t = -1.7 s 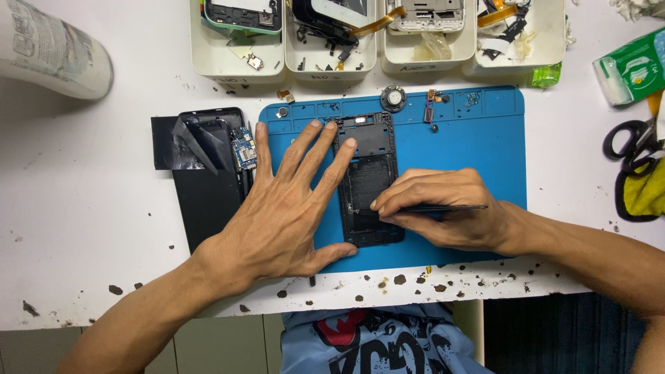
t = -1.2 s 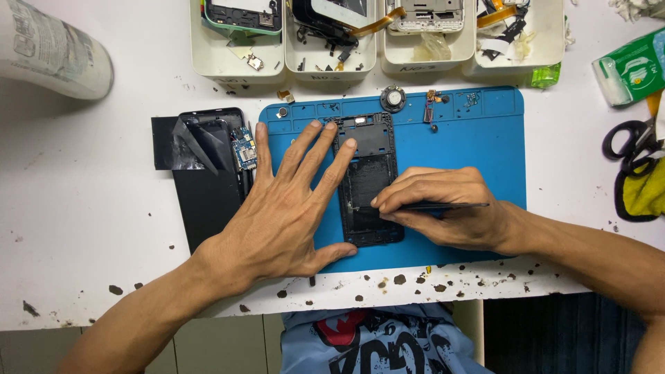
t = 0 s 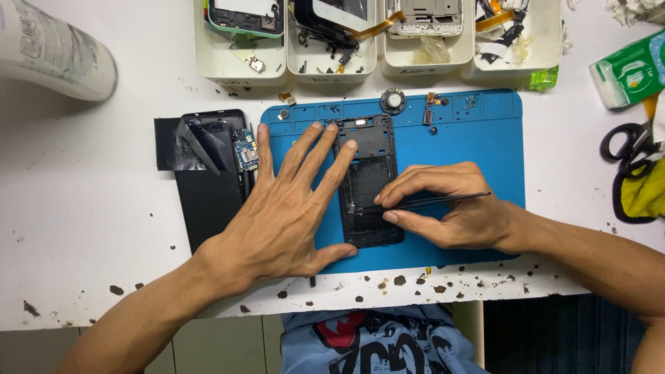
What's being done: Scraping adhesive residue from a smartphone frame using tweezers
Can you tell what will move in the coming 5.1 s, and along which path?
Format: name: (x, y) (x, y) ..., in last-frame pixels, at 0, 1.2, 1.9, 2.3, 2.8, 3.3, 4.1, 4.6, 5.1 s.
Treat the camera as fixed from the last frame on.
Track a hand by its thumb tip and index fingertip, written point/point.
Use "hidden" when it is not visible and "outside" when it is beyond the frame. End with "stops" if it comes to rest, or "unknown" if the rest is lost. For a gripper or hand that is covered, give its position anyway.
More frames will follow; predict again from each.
black tweezers: (424, 202) (422, 201) (436, 180) (425, 195) (420, 200) (422, 198) (450, 168) (428, 201) (423, 203)
right hand: (384, 219)/(385, 206) (383, 215)/(382, 206) (393, 196)/(394, 186) (386, 210)/(389, 199) (379, 216)/(380, 205) (382, 211)/(382, 203) (407, 181)/(409, 169) (387, 215)/(388, 201) (383, 215)/(383, 205)

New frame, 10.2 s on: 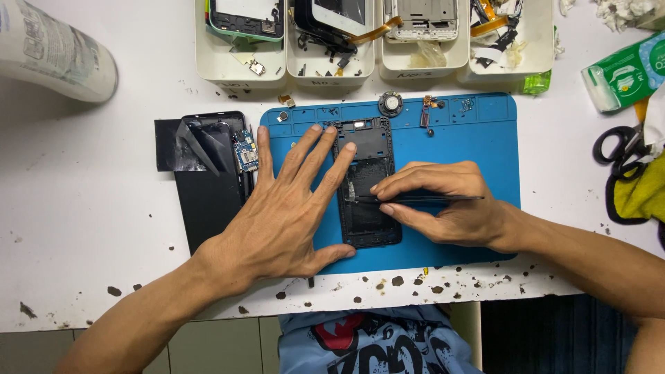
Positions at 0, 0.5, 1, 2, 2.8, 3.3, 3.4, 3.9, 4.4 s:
black tweezers: (419, 199) (418, 196) (429, 185) (420, 190) (418, 192) (419, 188) stops
right hand: (381, 210)/(381, 198) (380, 209)/(380, 200) (387, 197)/(390, 188) (379, 204)/(379, 195) (378, 204)/(380, 195) (381, 202)/(380, 191) (383, 200)/(382, 188) stops

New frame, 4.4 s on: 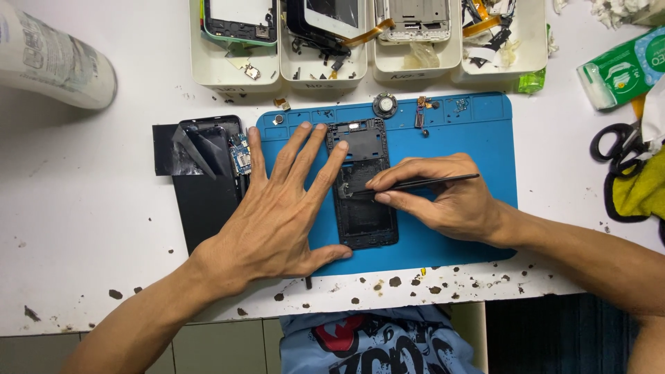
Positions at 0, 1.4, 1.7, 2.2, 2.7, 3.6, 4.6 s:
black tweezers: (415, 185) (416, 177) (411, 174) (414, 146) (419, 183) (415, 189) (415, 189)
left hand: (350, 257)/(346, 145) (351, 256)/(334, 139) (351, 257)/(336, 138) (350, 258)/(331, 139) (351, 258)/(342, 140) (355, 256)/(344, 143) (354, 250)/(346, 145)
right hand: (378, 198)/(376, 189) (377, 188)/(373, 179) (375, 188)/(370, 177) (374, 162)/(375, 149) (383, 202)/(382, 189) (376, 204)/(375, 194) (379, 205)/(379, 190)

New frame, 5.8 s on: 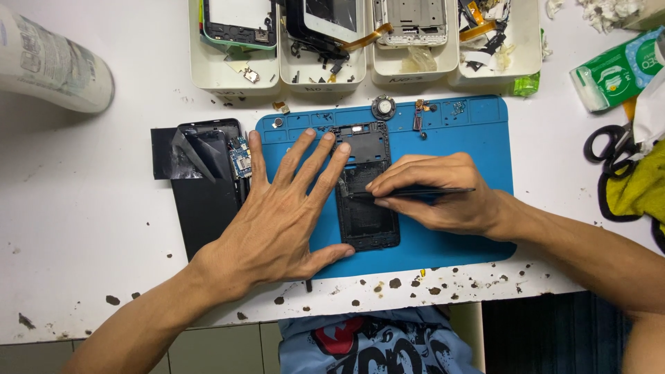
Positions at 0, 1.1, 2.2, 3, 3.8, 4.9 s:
black tweezers: (412, 192) (413, 192) (430, 168) (414, 185) (416, 183) (416, 180)
right hand: (377, 206)/(376, 195) (376, 206)/(375, 195) (393, 185)/(394, 170) (377, 198)/(377, 189) (379, 195)/(381, 184) (379, 193)/(380, 182)

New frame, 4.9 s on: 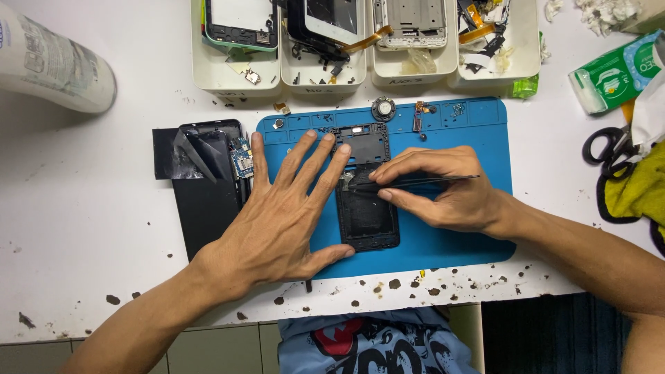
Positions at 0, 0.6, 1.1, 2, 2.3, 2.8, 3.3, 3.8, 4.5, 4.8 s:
black tweezers: (416, 181) (413, 180) (419, 176) (418, 176) (420, 175) (428, 170) (421, 169) (429, 170) (438, 133) (399, 127)
right hand: (378, 194)/(380, 183) (376, 192)/(376, 184) (382, 190)/(384, 177) (379, 186)/(379, 177) (382, 188)/(383, 177) (388, 184)/(391, 176) (380, 177)/(382, 169) (388, 173)/(387, 168) (391, 144)/(394, 127) (357, 139)/(356, 127)

